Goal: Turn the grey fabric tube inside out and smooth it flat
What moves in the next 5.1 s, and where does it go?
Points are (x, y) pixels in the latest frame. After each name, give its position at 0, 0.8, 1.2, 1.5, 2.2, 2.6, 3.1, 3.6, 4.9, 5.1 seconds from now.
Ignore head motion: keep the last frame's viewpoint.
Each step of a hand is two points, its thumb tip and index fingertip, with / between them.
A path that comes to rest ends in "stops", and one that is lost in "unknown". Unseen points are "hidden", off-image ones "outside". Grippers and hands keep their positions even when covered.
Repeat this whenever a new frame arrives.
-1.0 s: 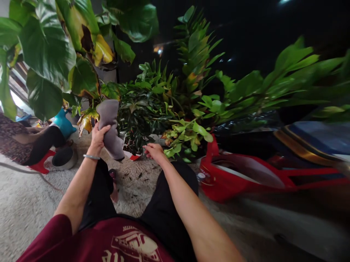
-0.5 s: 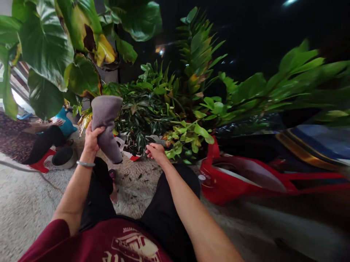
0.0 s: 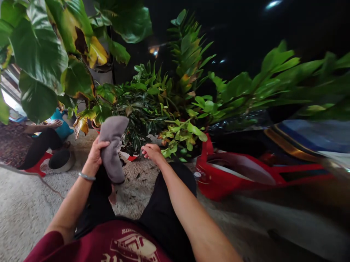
grey fabric tube: (112, 148) (143, 130) (132, 130) (132, 151) (126, 153) (118, 164) (116, 149) (114, 134) (131, 157) (131, 140)
left hand: (111, 144)/(110, 137) (141, 131)/(139, 122) (131, 133)/(130, 122) (135, 149)/(136, 141) (119, 156)/(120, 145) (118, 154)/(116, 150) (117, 144)/(114, 140) (113, 135)/(110, 132) (134, 154)/(136, 146) (126, 142)/(128, 133)

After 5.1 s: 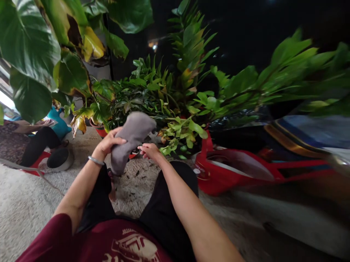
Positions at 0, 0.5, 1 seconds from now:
grey fabric tube: (130, 140) (124, 165) (119, 172)
left hand: (125, 142)/(127, 132) (122, 163)/(124, 155) (121, 160)/(120, 155)

